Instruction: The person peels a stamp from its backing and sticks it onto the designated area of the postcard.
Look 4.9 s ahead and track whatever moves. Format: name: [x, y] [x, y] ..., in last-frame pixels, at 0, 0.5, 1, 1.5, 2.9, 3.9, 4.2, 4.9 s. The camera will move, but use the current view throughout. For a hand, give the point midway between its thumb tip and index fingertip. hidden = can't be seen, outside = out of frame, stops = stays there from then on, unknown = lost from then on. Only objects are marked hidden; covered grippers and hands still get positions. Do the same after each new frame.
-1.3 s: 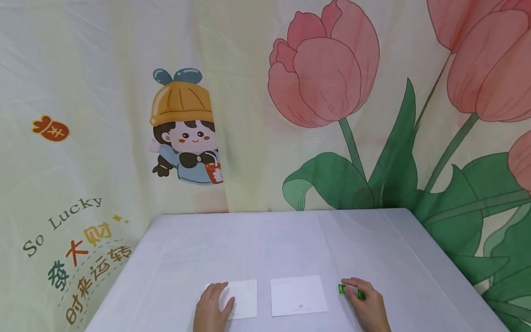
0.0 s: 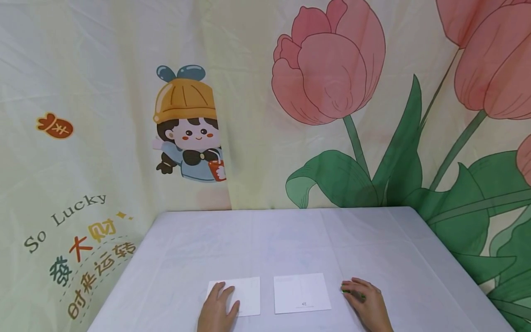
green stamp: [345, 290] [345, 291] [345, 291] [343, 293] [334, 304] [318, 299] [309, 296] [290, 294]
white stamp backing paper: hidden hidden hidden hidden [334, 305] [318, 299] [309, 296] [290, 294]
left hand: [224, 292] [224, 292] [225, 292] [225, 291] [231, 293] [244, 289] [251, 287] [265, 287]
right hand: [327, 287] [327, 288] [327, 287] [326, 289] [316, 294] [306, 288] [299, 286] [282, 285]

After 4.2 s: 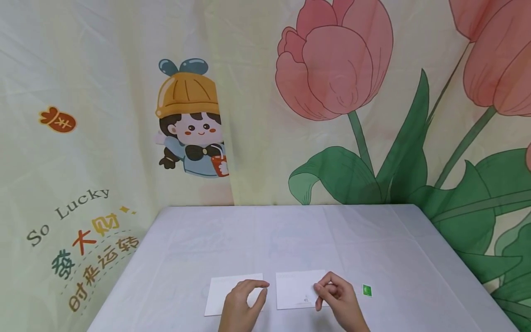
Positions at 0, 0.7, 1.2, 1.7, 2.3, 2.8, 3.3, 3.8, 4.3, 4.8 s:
green stamp: [311, 293] [292, 291] [289, 293] [286, 293] [283, 290] [286, 291] [287, 294] stops
white stamp backing paper: [311, 293] [292, 291] [289, 293] [286, 293] [283, 290] [286, 291] [287, 294] stops
left hand: [253, 284] [267, 283] [271, 290] [268, 290] [265, 289] [267, 293] stops
right hand: [301, 283] [285, 282] [281, 283] [277, 284] [276, 286] [278, 283] [276, 284] [270, 290] stops

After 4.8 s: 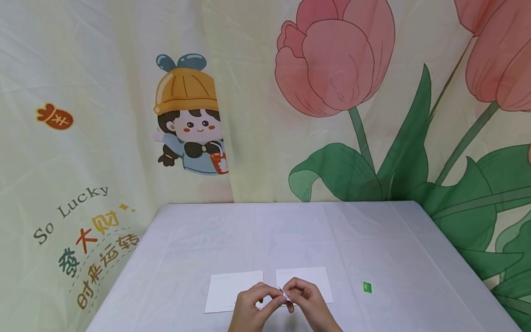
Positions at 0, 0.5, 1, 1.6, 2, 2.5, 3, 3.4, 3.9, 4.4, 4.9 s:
white stamp backing paper: [285, 295] [284, 294] [284, 294] [285, 295] [287, 293] [289, 288] [292, 284] [296, 282] [298, 285] [308, 282] [332, 271]
right hand: [270, 291] [269, 285] [272, 285] [271, 287] [275, 284] [279, 279] [282, 276] [286, 274] [289, 277] [298, 275] [321, 265]

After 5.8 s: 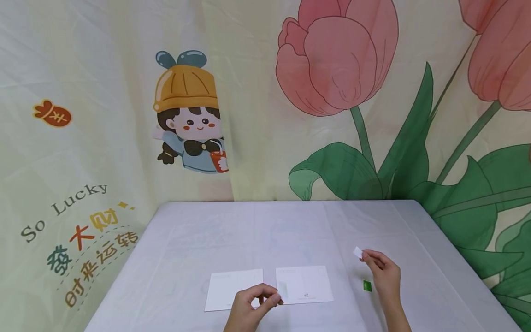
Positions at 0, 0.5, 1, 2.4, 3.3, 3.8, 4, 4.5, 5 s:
white stamp backing paper: [358, 252] [361, 260] [363, 266] stops
right hand: [347, 249] [351, 256] [353, 262] [356, 266] [351, 258] [333, 249] [322, 249] [281, 274] [271, 282]

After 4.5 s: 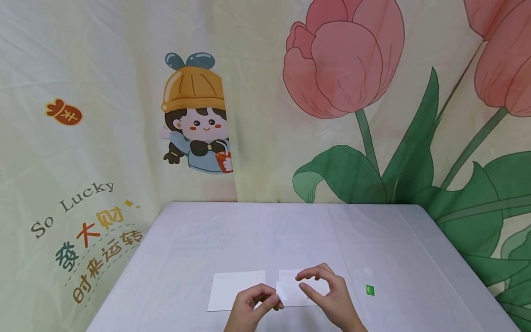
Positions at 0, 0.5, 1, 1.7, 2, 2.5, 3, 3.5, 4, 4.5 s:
left hand: [266, 292] [265, 293] [268, 294] [270, 294] [270, 295] [263, 286] [263, 283] [264, 285] [261, 286] [258, 282]
right hand: [285, 275] [276, 282] [277, 283] [279, 285] [279, 284] [276, 291] [277, 293] [275, 294] [271, 295] [268, 290]

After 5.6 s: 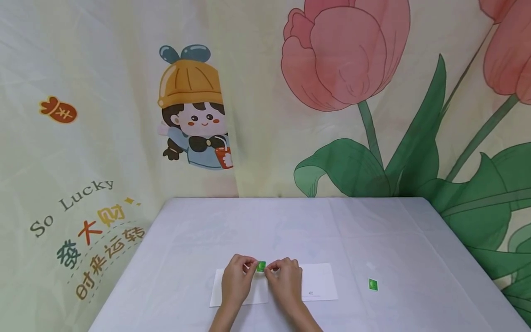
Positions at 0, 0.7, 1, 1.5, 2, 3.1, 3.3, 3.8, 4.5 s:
left hand: [244, 259] [243, 264] [243, 265] [242, 266] [243, 266] [241, 265] [241, 264] [240, 261] [221, 265]

